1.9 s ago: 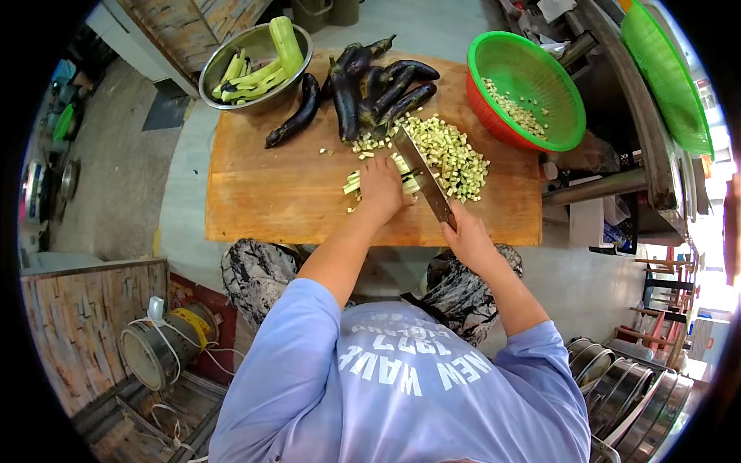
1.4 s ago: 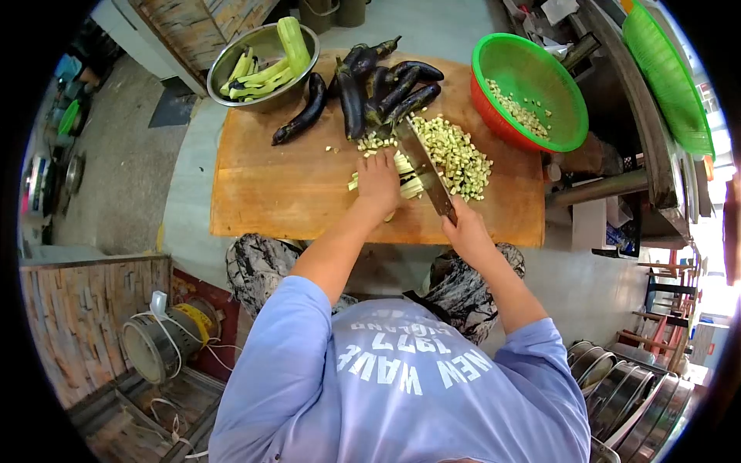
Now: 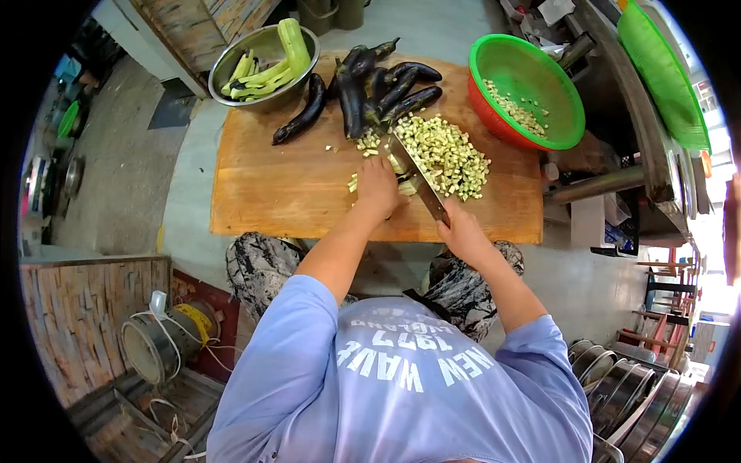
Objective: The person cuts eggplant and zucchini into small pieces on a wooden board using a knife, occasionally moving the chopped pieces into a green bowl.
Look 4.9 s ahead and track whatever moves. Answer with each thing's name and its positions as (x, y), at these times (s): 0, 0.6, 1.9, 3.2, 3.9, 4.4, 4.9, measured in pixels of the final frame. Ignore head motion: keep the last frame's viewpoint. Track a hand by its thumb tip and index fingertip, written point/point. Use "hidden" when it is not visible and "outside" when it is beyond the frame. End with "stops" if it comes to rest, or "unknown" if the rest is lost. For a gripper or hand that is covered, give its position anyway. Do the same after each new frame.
steel cleaver with dark handle: (417, 175) (414, 176) (424, 161) (420, 176) (416, 178) (415, 183) (411, 172)
bunch of eggplant strips: (386, 179) (385, 179) (399, 178) (394, 194) (394, 198) stops
left hand: (406, 198)/(382, 162) (402, 203)/(377, 161) (411, 197)/(390, 158) (403, 187)/(396, 169) (397, 184)/(393, 170) (393, 182)/(389, 169) (389, 185)/(385, 171)
right hand: (440, 221)/(445, 215) (437, 219)/(442, 212) (445, 204)/(451, 198) (442, 217)/(448, 212) (441, 218)/(444, 212) (444, 224)/(446, 215) (433, 220)/(439, 216)

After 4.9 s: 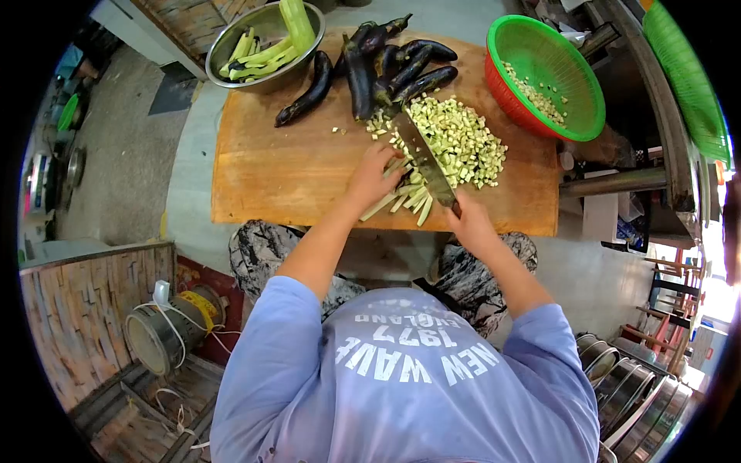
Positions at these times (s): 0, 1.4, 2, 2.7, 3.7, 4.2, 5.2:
steel cleaver with dark handle: (425, 159) (417, 164) (411, 178) (415, 169) (395, 168) (381, 181) (385, 163)
bunch of eggplant strips: (402, 189) (399, 192) (400, 198) (390, 197) (381, 191) (376, 196) (374, 189)
left hand: (401, 171)/(397, 156) (390, 176)/(387, 166) (405, 195)/(395, 178) (407, 207)/(398, 188) (386, 199)/(379, 181) (377, 206)/(372, 190) (369, 203)/(365, 195)
right hand: (448, 210)/(454, 206) (440, 214)/(448, 211) (438, 220)/(445, 215) (445, 217)/(450, 213) (419, 213)/(425, 207) (415, 222)/(421, 214) (412, 213)/(419, 207)

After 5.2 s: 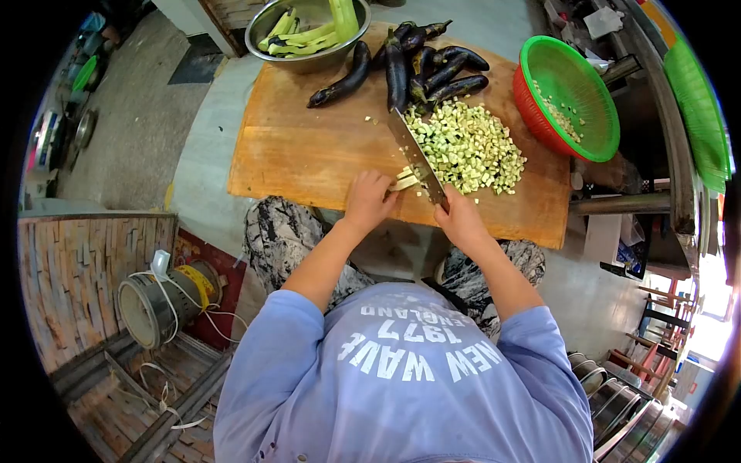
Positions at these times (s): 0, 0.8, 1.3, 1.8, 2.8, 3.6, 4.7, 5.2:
steel cleaver with dark handle: (417, 156) (399, 163) (394, 169) (472, 144) (527, 189) (532, 200) (483, 206) (478, 209)
bunch of eggplant strips: (401, 181) (391, 189) (386, 188) hidden hidden hidden hidden hidden
long peeled pale green eggplant: hidden hidden hidden hidden hidden hidden (306, 44) (280, 17)
left hand: (394, 194)/(391, 185) (392, 197)/(386, 189) (383, 194)/(383, 188) (456, 163)/(456, 159) (505, 173)/(508, 145) (505, 169)/(513, 145) (285, 44)/(267, 47) (256, 17)/(243, 9)
right hand: (437, 208)/(443, 203) (423, 215)/(428, 207) (421, 215)/(424, 208) (487, 188)/(489, 184) (536, 243)/(523, 223) (556, 252)/(544, 231) (492, 263)/(488, 258) (486, 264)/(484, 263)

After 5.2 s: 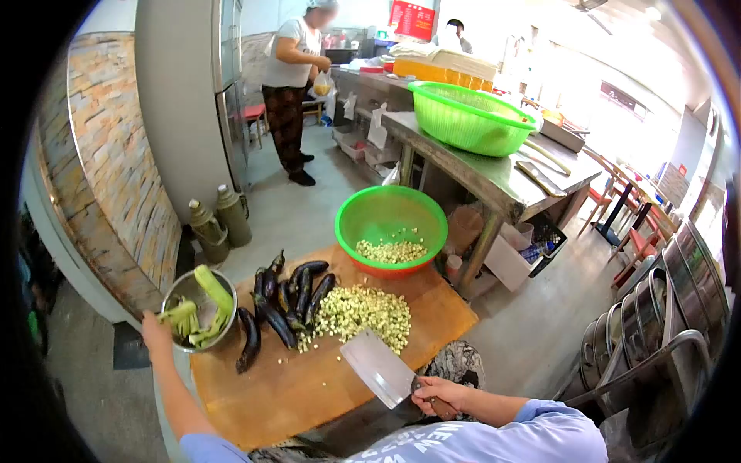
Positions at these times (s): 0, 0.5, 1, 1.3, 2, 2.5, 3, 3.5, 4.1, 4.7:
steel cleaver with dark handle: (380, 369) (322, 415) (348, 367) (332, 380) (338, 385) (325, 397) (315, 389) (314, 395) (322, 397) (315, 394)
long peeled pale green eggplant: (178, 314) (224, 388) (317, 379) (317, 377) (318, 395) stops
left hand: (163, 318)/(151, 313) (221, 416)/(214, 410) (313, 395)/(306, 394) (315, 399)/(305, 396) (322, 407)/(314, 397) (320, 403)/(311, 396) stops
right hand: (415, 392)/(415, 392) (366, 427)/(366, 422) (384, 393)/(390, 388) (368, 399)/(371, 391) (376, 394)/(378, 387) (371, 398)/(369, 390) (351, 394)/(353, 387) (357, 399)/(358, 392) (363, 400)/(364, 392) (352, 398)/(354, 392)

